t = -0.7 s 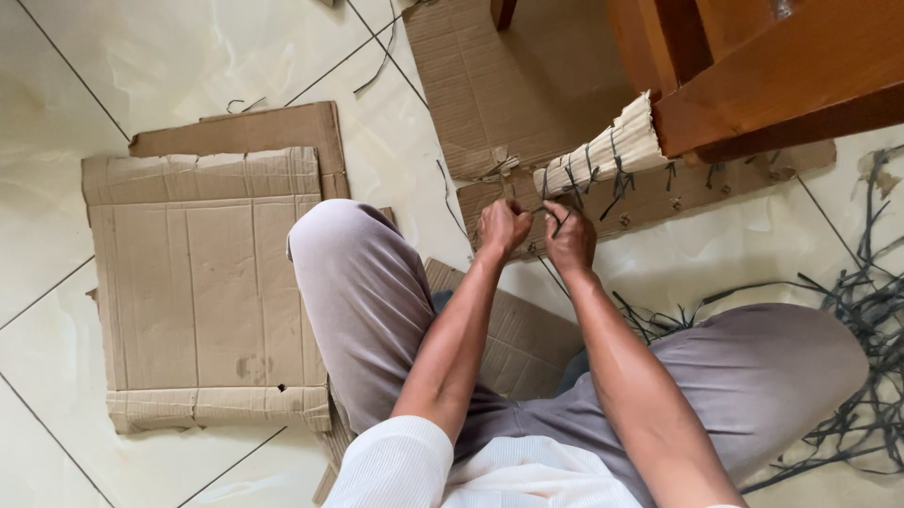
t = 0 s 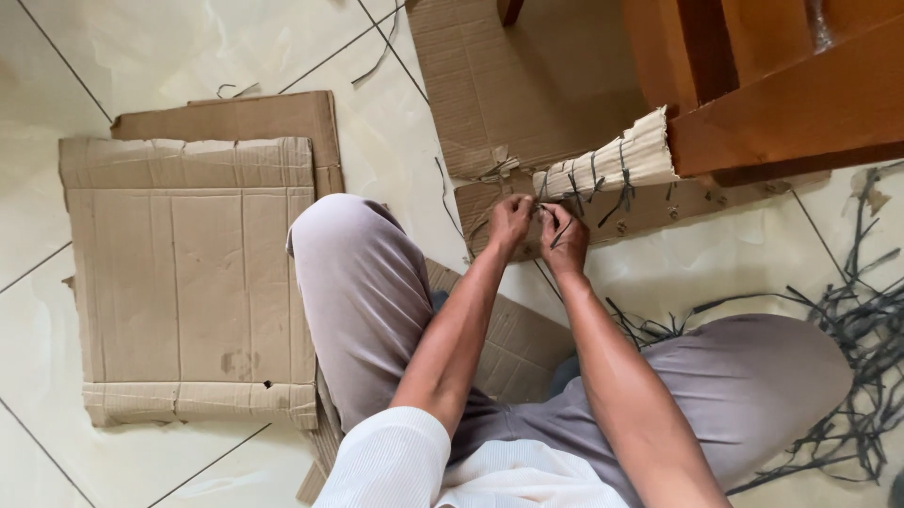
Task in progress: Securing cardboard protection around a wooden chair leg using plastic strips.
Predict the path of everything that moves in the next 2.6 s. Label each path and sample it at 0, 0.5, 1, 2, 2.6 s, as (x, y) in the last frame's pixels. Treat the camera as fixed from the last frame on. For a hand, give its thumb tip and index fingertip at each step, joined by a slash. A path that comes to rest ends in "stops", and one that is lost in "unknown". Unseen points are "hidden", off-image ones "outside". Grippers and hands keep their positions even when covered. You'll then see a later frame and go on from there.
left hand: (529, 197)/(532, 200) (540, 207)/(544, 206) (533, 222)/(534, 213) (518, 193)/(517, 188) (536, 195)/(540, 202)
right hand: (544, 209)/(543, 204) (548, 208)/(551, 208) (542, 222)/(543, 214) (556, 226)/(550, 213) (563, 222)/(559, 209)

